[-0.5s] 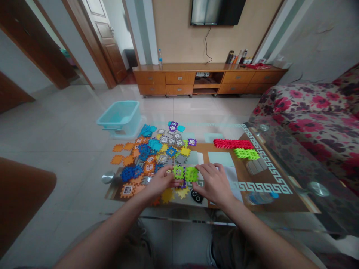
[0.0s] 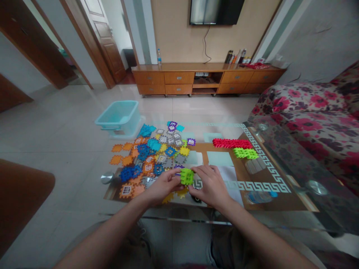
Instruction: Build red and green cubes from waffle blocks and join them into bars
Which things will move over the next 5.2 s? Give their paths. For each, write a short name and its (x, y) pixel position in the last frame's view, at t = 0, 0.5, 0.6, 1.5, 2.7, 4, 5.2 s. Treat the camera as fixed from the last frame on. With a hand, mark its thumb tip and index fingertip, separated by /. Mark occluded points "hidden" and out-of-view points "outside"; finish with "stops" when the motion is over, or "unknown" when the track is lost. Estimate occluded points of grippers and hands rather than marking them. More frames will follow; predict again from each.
green waffle block cube: (187, 177) (188, 176) (188, 176) (186, 180) (186, 183) stops
left hand: (185, 179)/(186, 172) (184, 178)/(185, 170) (183, 179)/(184, 170) (183, 183)/(186, 177) (185, 186)/(187, 179) (185, 199)/(191, 180) (182, 198)/(186, 177)
right hand: (193, 183)/(190, 171) (193, 183)/(190, 169) (194, 184)/(190, 169) (192, 190)/(188, 174) (191, 192)/(184, 175) (190, 200)/(185, 181) (190, 196)/(187, 178)

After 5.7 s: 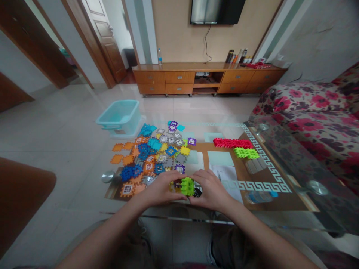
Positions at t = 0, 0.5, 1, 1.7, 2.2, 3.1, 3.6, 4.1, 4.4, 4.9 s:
green waffle block cube: (187, 187) (188, 188) (188, 190) (187, 188) (198, 180) (224, 155) stops
left hand: (186, 199)/(188, 178) (183, 200)/(189, 179) (183, 200)/(192, 183) (183, 197)/(189, 180) (194, 189)/(199, 172) (225, 161)/(223, 151) (225, 162)/(227, 150) (224, 161)/(226, 150) (223, 163)/(224, 149) (220, 160)/(220, 153)
right hand: (190, 197)/(186, 179) (190, 199)/(188, 183) (191, 201)/(189, 185) (192, 198)/(189, 182) (201, 190)/(196, 173) (240, 173)/(241, 178) (238, 172)/(238, 174) (238, 164)/(236, 168) (236, 163)/(234, 166) (232, 162)/(230, 165)

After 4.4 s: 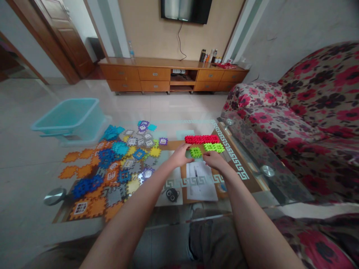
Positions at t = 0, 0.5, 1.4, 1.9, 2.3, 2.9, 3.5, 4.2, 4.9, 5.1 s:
right hand: (204, 159)/(203, 163) (201, 159)/(200, 162) (203, 159)/(201, 162) (203, 159)/(202, 162) (204, 159)/(201, 162) (203, 159)/(199, 153) (203, 158)/(199, 155) stops

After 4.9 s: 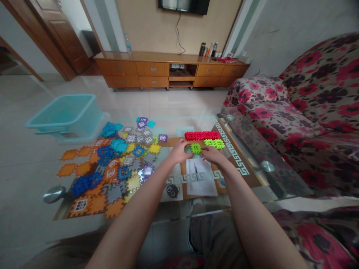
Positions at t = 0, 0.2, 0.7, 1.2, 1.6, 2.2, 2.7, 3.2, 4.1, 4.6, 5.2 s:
left hand: (192, 154)/(192, 145) (192, 155)/(192, 144) (191, 154)/(192, 145) (190, 153)/(191, 146) (190, 153)/(191, 145) (190, 153)/(191, 145) (191, 151)/(192, 145) (193, 149)/(195, 145) (194, 148)/(197, 144) stops
right hand: (203, 155)/(198, 153) (203, 155)/(199, 154) (202, 155)/(200, 153) (202, 155)/(200, 153) (204, 155)/(202, 157) (203, 154)/(204, 159) (201, 152)/(203, 154) (201, 152)/(203, 152) unknown

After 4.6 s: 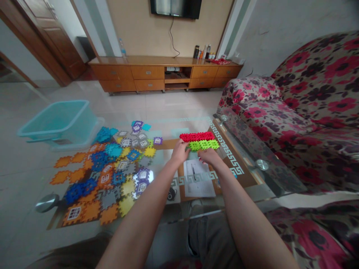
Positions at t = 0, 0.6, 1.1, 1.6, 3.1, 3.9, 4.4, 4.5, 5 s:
dark blue waffle tile: hidden hidden hidden (99, 158) (99, 158) (104, 161) (106, 161) (105, 159) (100, 159)
left hand: (189, 149)/(193, 143) (190, 149)/(193, 144) (189, 149)/(191, 144) (174, 165)/(176, 159) (134, 181)/(138, 166) (108, 162)/(104, 151) (95, 157)/(99, 154) (100, 157)/(101, 151) (101, 159)/(106, 153)

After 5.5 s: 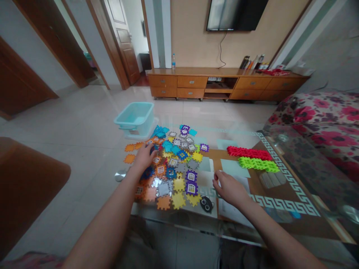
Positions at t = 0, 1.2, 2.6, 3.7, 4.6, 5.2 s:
left hand: (157, 150)/(155, 145) (163, 173)/(168, 163) (160, 150)/(161, 151) (167, 160)/(164, 160) (183, 164)/(184, 162) (174, 161)/(174, 162)
right hand: (216, 180)/(217, 181) (216, 181)/(217, 182) (215, 180)/(217, 182) (197, 174)/(194, 167) (200, 173)/(195, 172) (200, 174)/(198, 174)

